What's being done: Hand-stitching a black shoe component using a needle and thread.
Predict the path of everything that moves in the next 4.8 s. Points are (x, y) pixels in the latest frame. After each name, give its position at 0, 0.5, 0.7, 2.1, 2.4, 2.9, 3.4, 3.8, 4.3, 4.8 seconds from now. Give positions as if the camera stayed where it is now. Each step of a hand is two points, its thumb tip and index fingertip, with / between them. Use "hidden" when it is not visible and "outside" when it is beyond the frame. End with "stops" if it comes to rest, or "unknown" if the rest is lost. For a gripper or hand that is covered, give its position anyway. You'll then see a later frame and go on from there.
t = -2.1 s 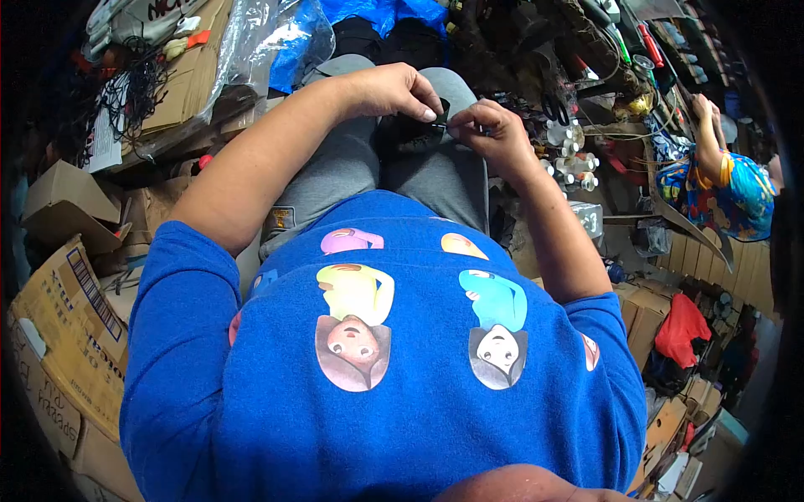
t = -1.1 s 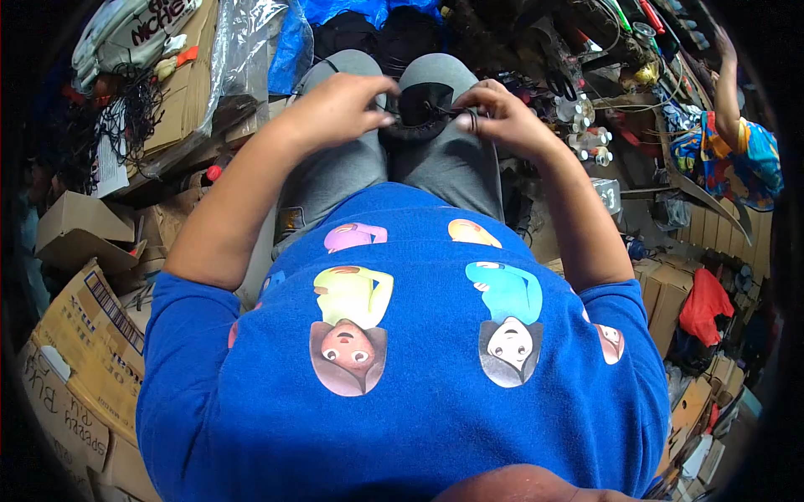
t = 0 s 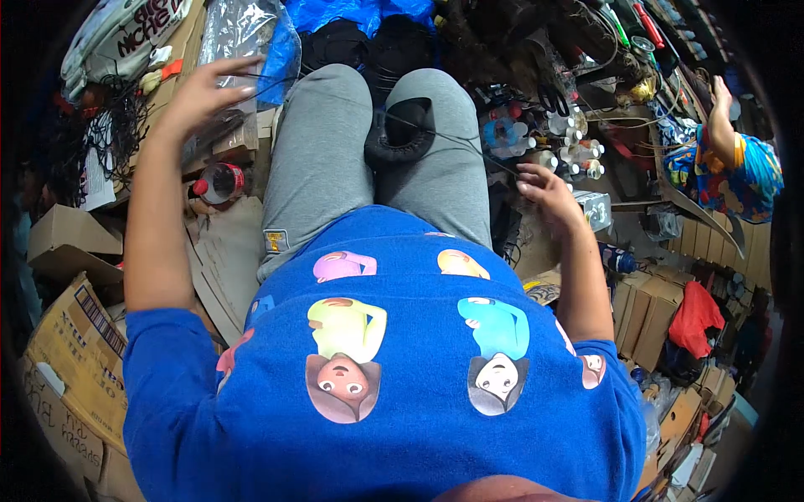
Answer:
black thread with needles: (408, 124) (301, 126) (301, 126) (447, 149) (447, 148) (444, 138) (433, 135) (422, 133) (418, 137) (424, 131)
left hand: (262, 82)/(272, 68) (387, 165)/(402, 141) (385, 157)/(399, 138) (421, 124)/(437, 119) (421, 123)/(437, 118) (430, 124)/(441, 120) (421, 130)/(436, 123) (370, 128)/(392, 120) (378, 135)/(389, 124) (384, 126)/(400, 119)
right hand: (528, 177)/(524, 168) (426, 126)/(442, 130) (428, 120)/(443, 132) (473, 145)/(460, 135) (471, 144)/(459, 133) (464, 146)/(450, 130) (450, 143)/(444, 135) (455, 159)/(440, 137) (462, 160)/(438, 138) (469, 145)/(440, 129)

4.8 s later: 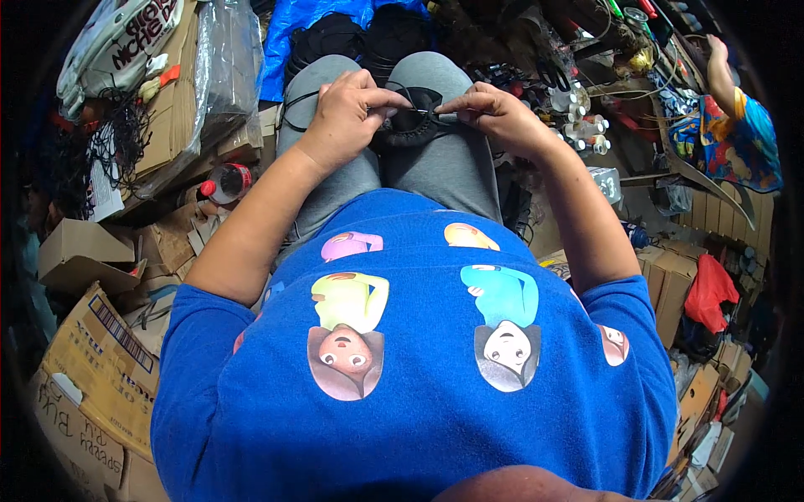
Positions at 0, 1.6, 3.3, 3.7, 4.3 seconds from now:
black thread with needles: (425, 112) (438, 110) (396, 103) stops
left hand: (385, 111)/(400, 103) (390, 116)/(388, 111) (289, 117)/(290, 105) (59, 149)/(56, 142) (254, 118)/(256, 121)
right hand: (471, 124)/(441, 110) (456, 111)/(457, 108) (494, 127)/(486, 113) (618, 198)/(621, 185) (512, 116)/(502, 115)

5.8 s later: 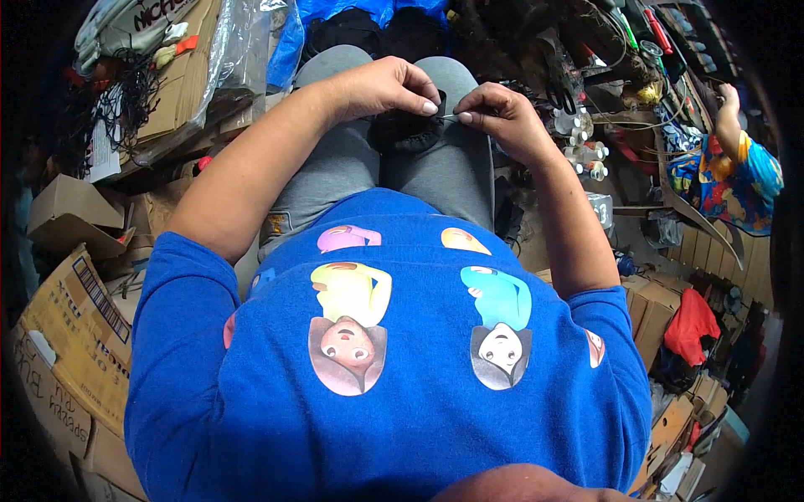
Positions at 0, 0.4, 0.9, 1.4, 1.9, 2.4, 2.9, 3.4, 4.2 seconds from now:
black thread with needles: (448, 117) (448, 120) (446, 122) (452, 124) (450, 128) (443, 122) (439, 122) (437, 127) (433, 126)
left hand: (436, 115)/(438, 110) (436, 115)/(438, 111) (436, 115)/(439, 111) (438, 118)/(441, 113) (434, 121)/(443, 116) (427, 118)/(446, 114) (393, 124)/(391, 110) (397, 48)/(427, 83) (398, 41)/(377, 80)
right hand: (462, 119)/(460, 114) (458, 124)/(456, 116) (453, 127)/(453, 117) (466, 128)/(465, 120) (459, 138)/(458, 126) (461, 126)/(451, 123) (460, 124)/(459, 118) (443, 159)/(452, 130) (522, 85)/(511, 109)

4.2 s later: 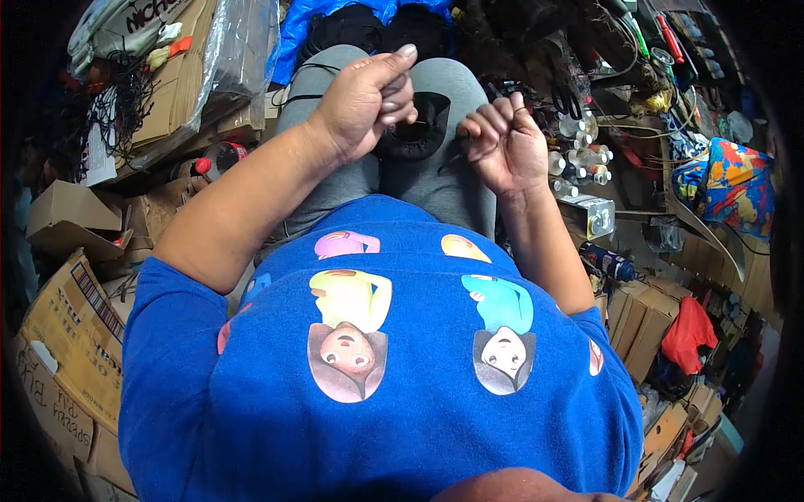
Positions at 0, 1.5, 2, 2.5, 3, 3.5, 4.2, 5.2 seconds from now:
black leather shoe upper: (415, 129) (415, 129) (415, 129) (415, 129) (415, 122) (427, 116) (410, 118) (411, 121)
black thread with needles: (433, 131) (332, 89) (332, 89) (332, 89) (332, 89) (332, 89) (464, 141) (451, 123)
left hand: (398, 43)/(375, 86) (401, 424)/(461, 428) (367, 501)/outside (210, 456)/(228, 468) (399, 157)/(404, 134) (405, 148)/(410, 129) (440, 103)/(440, 96) (435, 107)/(447, 104)
right hand: (527, 91)/(515, 116) (533, 129)/(524, 122) (560, 127)/(551, 118) (569, 88)/(560, 69) (429, 123)/(435, 106) (449, 108)/(455, 122) (506, 130)/(504, 131) (472, 129)/(460, 116)

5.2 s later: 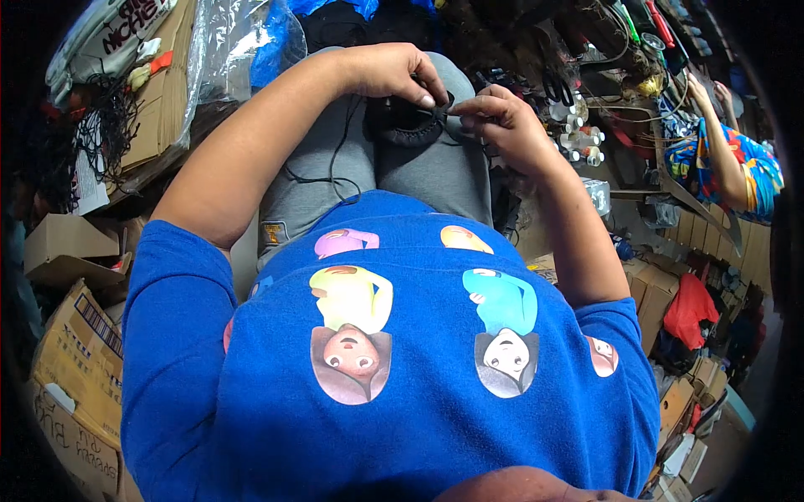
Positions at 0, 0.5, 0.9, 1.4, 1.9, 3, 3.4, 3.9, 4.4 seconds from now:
black thread with needles: (447, 120) (445, 118) (437, 116) (415, 111) (425, 113) (428, 110) (429, 112) (461, 110) (426, 113)
left hand: (431, 105)/(442, 102) (425, 110)/(442, 103) (399, 82)/(432, 73) (369, 123)/(392, 99) (386, 107)/(411, 100) (403, 116)/(408, 101) (392, 110)/(391, 101) (419, 110)/(425, 106) (392, 113)/(402, 108)
right hand: (469, 125)/(456, 114) (463, 127)/(451, 115) (452, 127)/(445, 112) (457, 150)/(438, 119) (471, 128)/(444, 113) (443, 124)/(436, 109) (461, 117)/(464, 116) (500, 100)/(497, 96) (459, 117)/(457, 114)

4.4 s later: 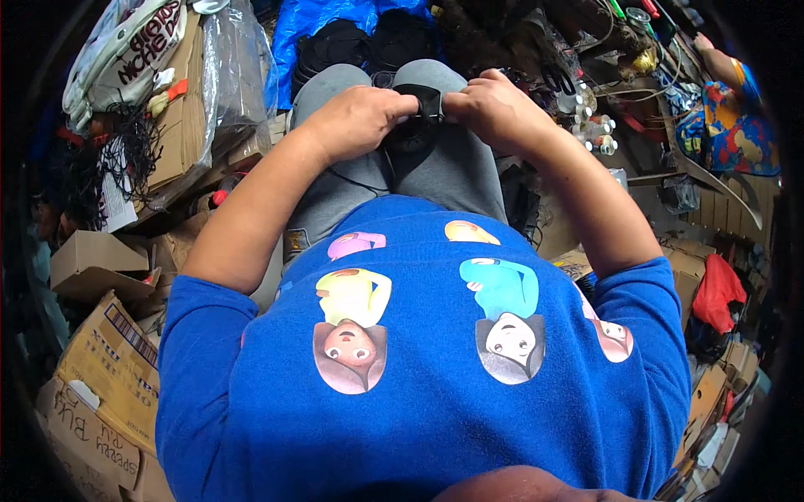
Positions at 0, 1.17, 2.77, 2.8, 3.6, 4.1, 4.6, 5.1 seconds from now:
black thread with needles: (430, 117) (401, 106) (446, 116) (446, 117) (433, 113) (401, 105) (420, 113) (422, 121)
left hand: (396, 119)/(404, 114) (105, 118)/(100, 97) (429, 115)/(433, 109) (428, 116)/(434, 109) (421, 108)/(430, 98) (333, 97)/(333, 84) (342, 42)/(338, 83) (253, 77)/(259, 62)
right hand: (460, 116)/(458, 114) (626, 177)/(632, 166) (458, 124)/(450, 111) (460, 127)/(451, 113) (459, 122)/(443, 110) (456, 103)/(460, 96) (521, 74)/(519, 106) (539, 108)/(536, 89)

